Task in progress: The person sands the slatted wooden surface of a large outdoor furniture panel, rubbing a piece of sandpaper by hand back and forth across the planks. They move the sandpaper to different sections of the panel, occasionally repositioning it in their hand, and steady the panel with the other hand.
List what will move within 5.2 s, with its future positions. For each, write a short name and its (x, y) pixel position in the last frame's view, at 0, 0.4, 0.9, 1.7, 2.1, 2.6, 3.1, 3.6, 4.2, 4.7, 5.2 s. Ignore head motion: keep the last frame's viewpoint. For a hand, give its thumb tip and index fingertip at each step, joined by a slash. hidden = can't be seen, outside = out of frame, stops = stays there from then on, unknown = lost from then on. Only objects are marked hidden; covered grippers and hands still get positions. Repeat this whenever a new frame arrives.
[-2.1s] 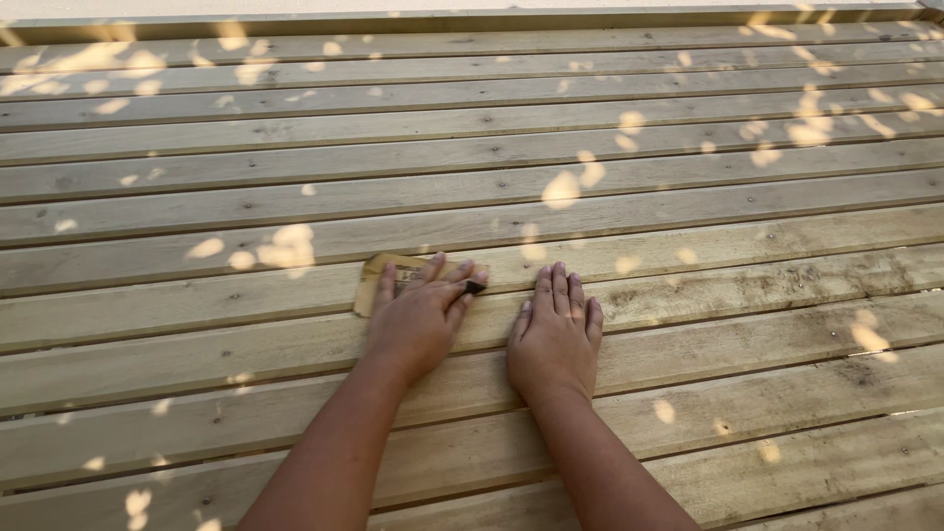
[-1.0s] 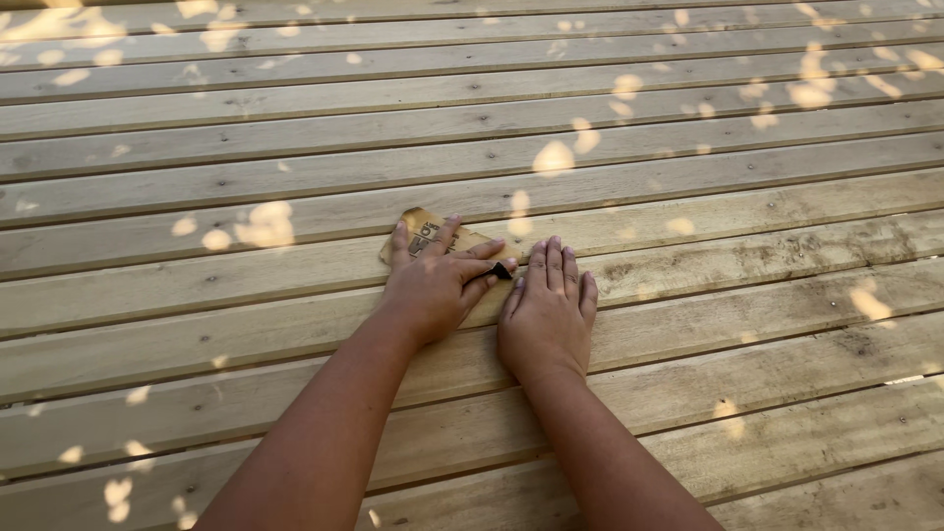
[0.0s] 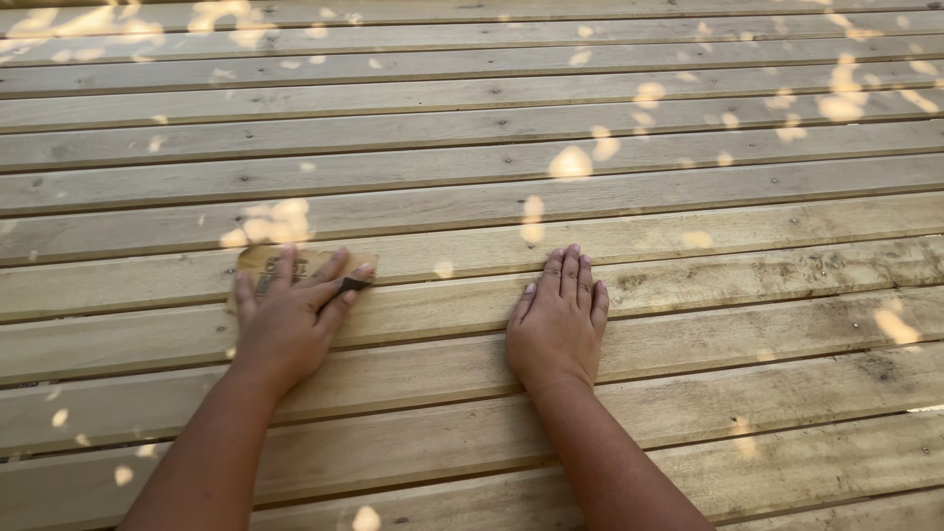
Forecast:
tan printed sandpaper piece: (295, 279) (426, 245) (457, 249) (472, 239) (356, 260) (443, 270) (461, 261) (474, 240) (467, 253) (462, 255) (412, 255)
left hand: (357, 291)/(373, 271) (476, 270)/(481, 250) (510, 271)/(516, 248) (518, 266)/(528, 248) (410, 278)/(419, 250) (500, 301)/(515, 277) (515, 284)/(530, 259) (525, 264)/(538, 243) (521, 276)/(533, 255) (516, 282)/(529, 261) (463, 275)/(470, 255)

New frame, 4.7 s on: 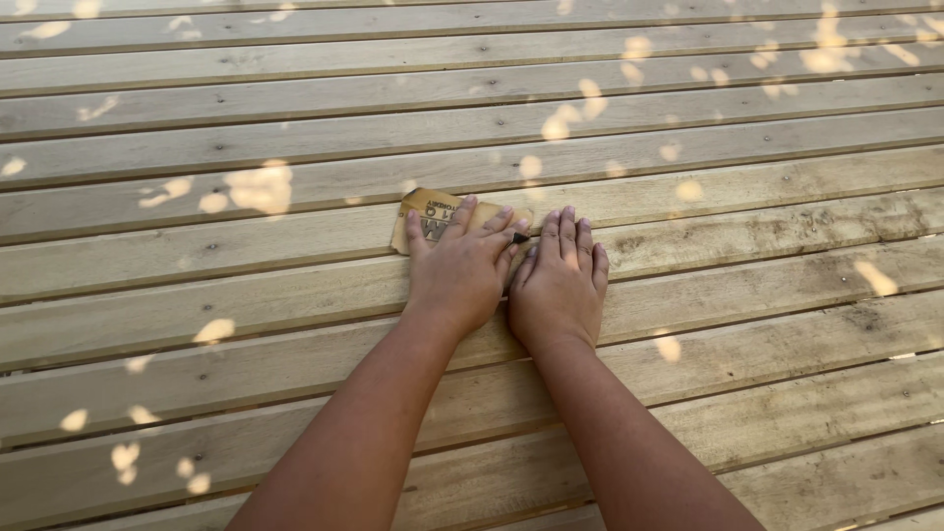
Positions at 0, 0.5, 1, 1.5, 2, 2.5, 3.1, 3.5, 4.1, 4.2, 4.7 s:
tan printed sandpaper piece: (453, 223) (401, 224) (453, 215) (193, 258) (277, 227) (479, 184) (276, 237) (196, 264) (382, 257) (327, 266) (149, 310)
left hand: (509, 247)/(521, 227) (454, 242)/(460, 223) (504, 233)/(509, 211) (262, 231)/(266, 212) (334, 222)/(337, 198) (530, 203)/(534, 187) (338, 227)/(340, 208) (259, 256)/(261, 231) (441, 264)/(440, 248) (385, 269)/(381, 255) (225, 283)/(225, 273)

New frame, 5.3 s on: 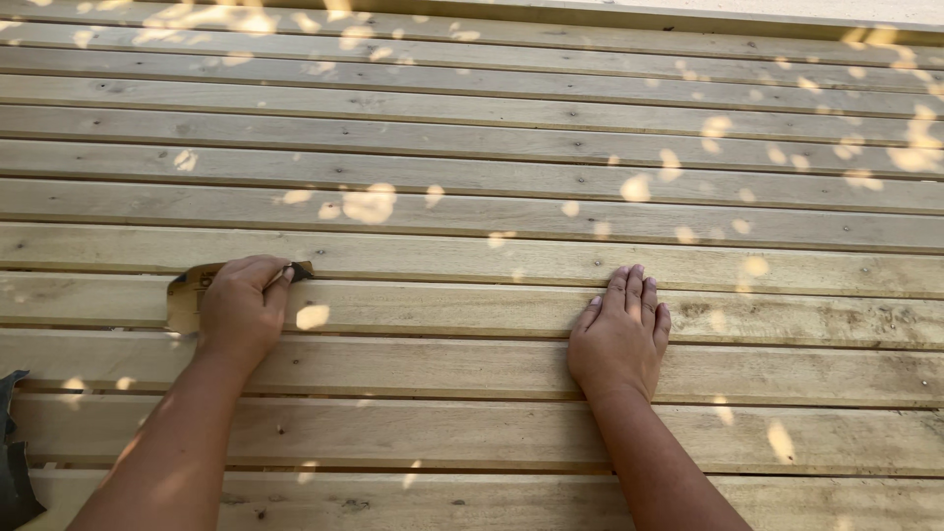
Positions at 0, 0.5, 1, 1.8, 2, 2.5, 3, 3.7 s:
tan printed sandpaper piece: (232, 294) (338, 287) (515, 290) (525, 285) (525, 282) (385, 284) (280, 286) (381, 286)
left hand: (288, 270)/(291, 265) (390, 284)/(393, 271) (572, 295)/(573, 286) (582, 287)/(585, 280) (577, 294)/(580, 287) (440, 287)/(441, 278) (335, 276)/(335, 265) (430, 292)/(432, 275)
right hand: (597, 302)/(628, 267) (597, 301)/(625, 267) (602, 334)/(641, 297) (600, 339)/(636, 303) stops

